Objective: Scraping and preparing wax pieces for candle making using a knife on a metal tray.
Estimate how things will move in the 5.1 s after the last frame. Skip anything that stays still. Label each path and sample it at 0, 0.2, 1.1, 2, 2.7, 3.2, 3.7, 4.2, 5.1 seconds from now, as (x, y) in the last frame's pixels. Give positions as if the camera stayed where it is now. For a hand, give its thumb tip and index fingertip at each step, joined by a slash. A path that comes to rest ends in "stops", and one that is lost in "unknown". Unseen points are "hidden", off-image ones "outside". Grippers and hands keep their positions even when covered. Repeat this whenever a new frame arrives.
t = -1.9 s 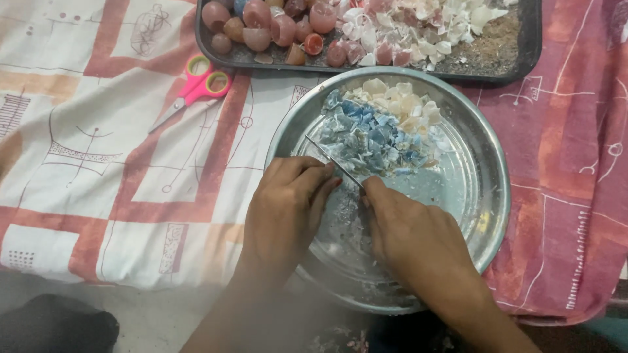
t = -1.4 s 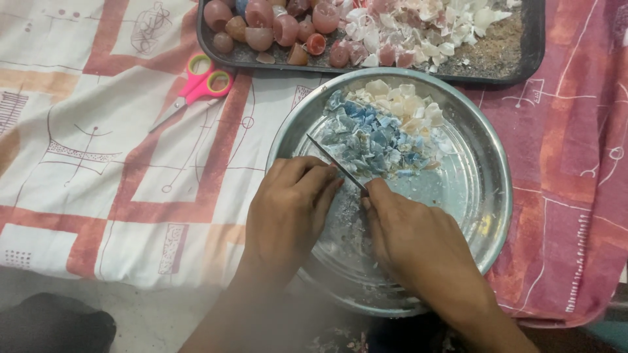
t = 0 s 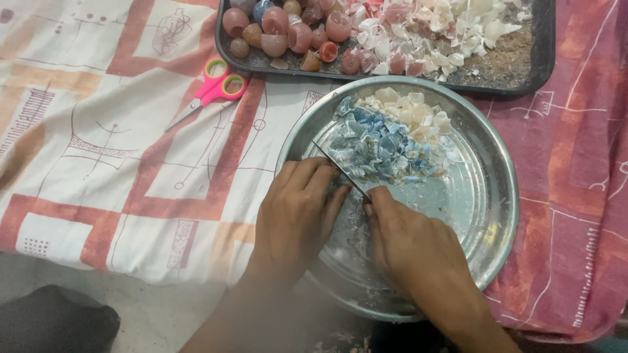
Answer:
dark-handled knife: (354, 184) (364, 176) (359, 190) (353, 181) (355, 195) (352, 189) (344, 190) (347, 194) hidden
blue wax piece: (339, 180) (343, 175) (331, 182) (326, 173) hidden hidden hidden hidden hidden
left hand: (346, 190)/(336, 175) (346, 188)/(337, 176) (342, 190)/(327, 173) (335, 182)/(317, 172) (335, 174)/(313, 164) (397, 115)/(380, 71) (389, 127)/(382, 79) (373, 128)/(376, 102) (400, 166)/(399, 82)
right hand: (373, 215)/(377, 206) (382, 207)/(386, 197) (380, 228)/(384, 211) (391, 218)/(385, 200) (377, 230)/(373, 199) (383, 233)/(374, 201) (387, 228)/(373, 211) (367, 225)/(374, 207) (373, 228)/(369, 210)

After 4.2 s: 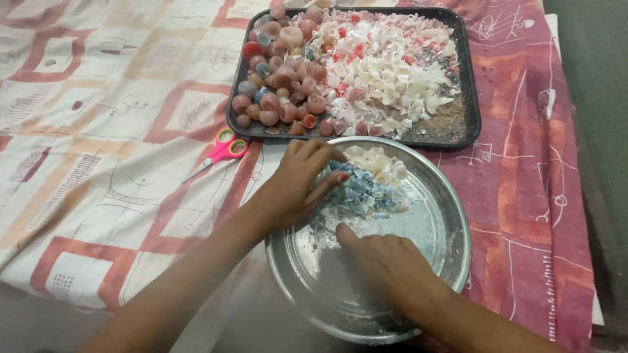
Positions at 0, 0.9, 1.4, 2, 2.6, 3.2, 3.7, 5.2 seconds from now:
dark-handled knife: (329, 230) hidden hidden (332, 219) (353, 220) (384, 204) (328, 223) (327, 225)
left hand: (342, 175)/(344, 157) (368, 204)/(361, 143) (367, 201)/(370, 150) (326, 235)/(289, 204) (308, 232)/(309, 218) (337, 238)/(332, 226) (317, 231)/(306, 239) (310, 227)/(301, 233)
right hand: (349, 260)/(355, 245) (357, 265)/(353, 249) (346, 256)/(350, 231) (354, 249)/(349, 227) (368, 254)/(367, 252) (397, 243)/(400, 240) (342, 253)/(345, 245) (347, 263)/(344, 234)

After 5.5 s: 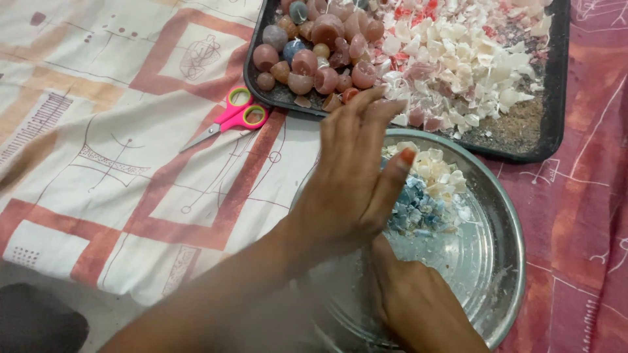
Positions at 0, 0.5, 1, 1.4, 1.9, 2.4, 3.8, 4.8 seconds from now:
dark-handled knife: (361, 224) (364, 225) (366, 226) (359, 227) (385, 231) (376, 254) (463, 239) (410, 262)
left hand: (399, 149)/(386, 106) (418, 187)/(433, 131) (394, 134)/(417, 105) (287, 185)/(308, 160) (287, 196)/(297, 171) (305, 95)/(296, 55) (329, 299)/(344, 268) (357, 280)/(360, 244)
right hand: (377, 271)/(373, 238) (375, 275)/(375, 257) (398, 277)/(394, 248) (380, 264)/(388, 253) (399, 262)/(410, 259) (396, 275)/(399, 276) (472, 276)/(487, 278) (417, 295)/(431, 291)

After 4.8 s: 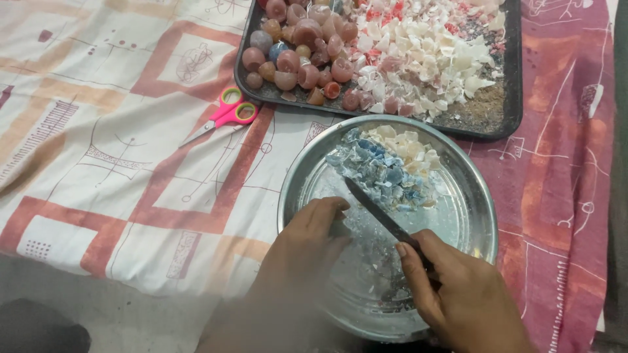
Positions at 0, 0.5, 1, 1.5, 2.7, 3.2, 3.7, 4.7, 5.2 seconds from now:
dark-handled knife: (389, 224) (386, 221) (365, 214) (343, 208) hidden hidden hidden (359, 212) (454, 205)
round blue-grey wax piece: hidden hidden (340, 211) (334, 211) hidden hidden hidden hidden (355, 215)
left hand: (343, 243)/(343, 211) (335, 233)/(341, 197) (339, 223)/(335, 213) (337, 218)/(333, 208) (406, 160)/(402, 108) (392, 152)/(396, 108) (392, 146)/(403, 96) (352, 227)/(349, 220) (360, 227)/(339, 212)
right hand: (396, 250)/(410, 247) (399, 251)/(406, 246) (383, 247)/(385, 230) (366, 242)/(364, 215) (368, 246)/(367, 221) (377, 248)/(364, 215) (365, 235)/(387, 217) (381, 248)/(382, 232) (457, 245)/(449, 247)

